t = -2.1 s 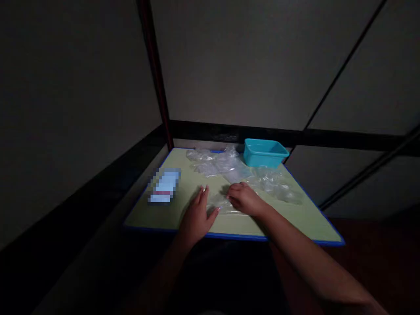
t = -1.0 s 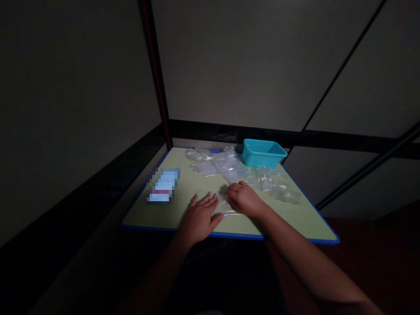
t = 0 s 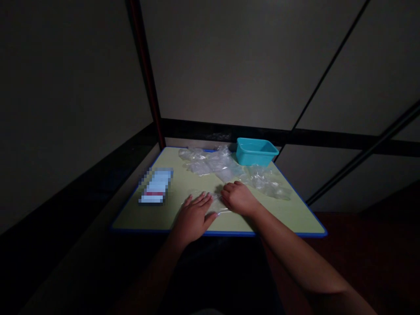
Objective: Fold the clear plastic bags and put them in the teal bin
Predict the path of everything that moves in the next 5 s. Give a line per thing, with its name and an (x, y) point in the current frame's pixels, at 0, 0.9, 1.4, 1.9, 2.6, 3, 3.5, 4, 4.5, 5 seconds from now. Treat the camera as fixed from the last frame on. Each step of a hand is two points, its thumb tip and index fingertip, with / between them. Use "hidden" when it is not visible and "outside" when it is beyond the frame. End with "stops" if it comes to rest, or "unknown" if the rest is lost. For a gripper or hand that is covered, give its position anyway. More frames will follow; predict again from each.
left hand: (215, 214)/(216, 199) (216, 214)/(216, 198) (216, 213)/(215, 197) (216, 213)/(216, 200) (216, 213)/(216, 201) (209, 207)/(207, 201) (209, 207)/(204, 196) (210, 209)/(206, 195) (216, 214)/(217, 201) (218, 216)/(217, 203)
right hand: (222, 197)/(225, 197) (222, 195)/(223, 196) (223, 195)/(223, 195) (224, 196)/(222, 196) (224, 198)/(217, 192) (217, 196)/(214, 192) (215, 196)/(217, 196) (216, 198)/(214, 197) (217, 199)/(214, 198) (216, 208)/(209, 192)

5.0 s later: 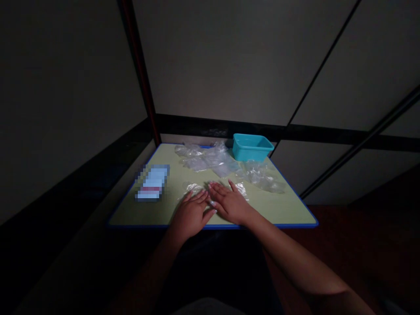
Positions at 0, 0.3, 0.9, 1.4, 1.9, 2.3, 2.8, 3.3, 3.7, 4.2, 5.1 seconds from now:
left hand: (214, 210)/(214, 198) (212, 209)/(213, 197) (213, 210)/(213, 197) (209, 208)/(213, 197) (211, 209)/(212, 197) (211, 208)/(213, 197) (210, 209)/(212, 197) (211, 209)/(213, 197) (211, 209)/(213, 197) (208, 208)/(213, 196) (198, 189)/(199, 188)
right hand: (212, 203)/(206, 187) (217, 203)/(215, 188) (227, 194)/(232, 181) (217, 209)/(217, 193) (238, 202)/(240, 189) (222, 198)/(223, 185) (234, 192)/(238, 181) (228, 197)/(227, 185) (231, 194)/(232, 182) (210, 205)/(207, 191) unknown

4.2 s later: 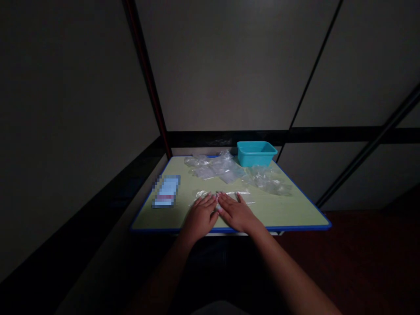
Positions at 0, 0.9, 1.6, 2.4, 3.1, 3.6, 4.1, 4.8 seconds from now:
left hand: (217, 212)/(220, 201) (207, 196)/(207, 195) (197, 192)/(197, 195) (208, 192)/(208, 188) (206, 203)/(211, 198) (204, 208)/(200, 194) (222, 198)/(217, 189) (229, 196)/(221, 188)

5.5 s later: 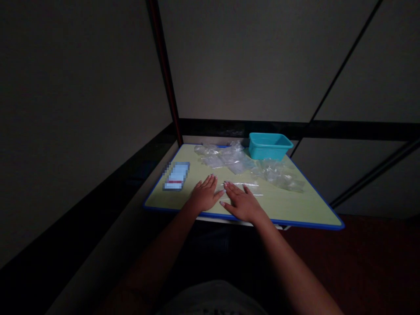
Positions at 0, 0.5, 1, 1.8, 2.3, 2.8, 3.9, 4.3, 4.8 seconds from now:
left hand: (223, 191)/(217, 179) (216, 189)/(209, 176) (221, 192)/(224, 181) unknown
right hand: (222, 203)/(223, 185) (222, 204)/(223, 185) (227, 195)/(226, 181) (234, 191)/(235, 180) (249, 190)/(251, 179) stops

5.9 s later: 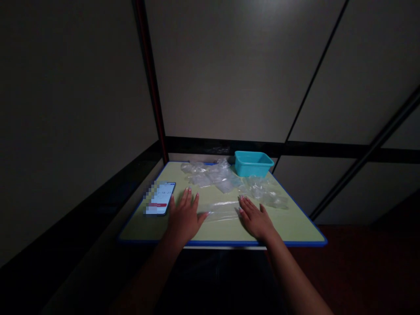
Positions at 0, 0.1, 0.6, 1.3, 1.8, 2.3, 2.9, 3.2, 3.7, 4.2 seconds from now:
left hand: (207, 211)/(200, 195) (211, 218)/(206, 199) (209, 225)/(200, 207) (227, 220)/(218, 201) (226, 219)/(219, 201) (226, 219)/(220, 202) (225, 219)/(220, 203) (224, 219)/(220, 203) (224, 218)/(221, 203) (226, 222)/(222, 204)

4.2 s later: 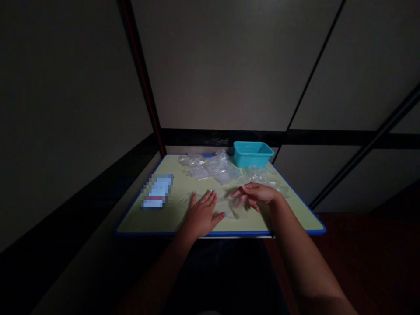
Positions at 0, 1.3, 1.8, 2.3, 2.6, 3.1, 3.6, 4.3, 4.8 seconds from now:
clear plastic bag: (220, 205) (222, 205) (219, 202) (217, 199) (215, 197) (211, 195) stops
left hand: (224, 213)/(220, 195) (226, 215)/(221, 197) (229, 222)/(221, 196) stops
right hand: (241, 188)/(233, 199) (237, 202)/(232, 201) (233, 195)/(229, 194) unknown

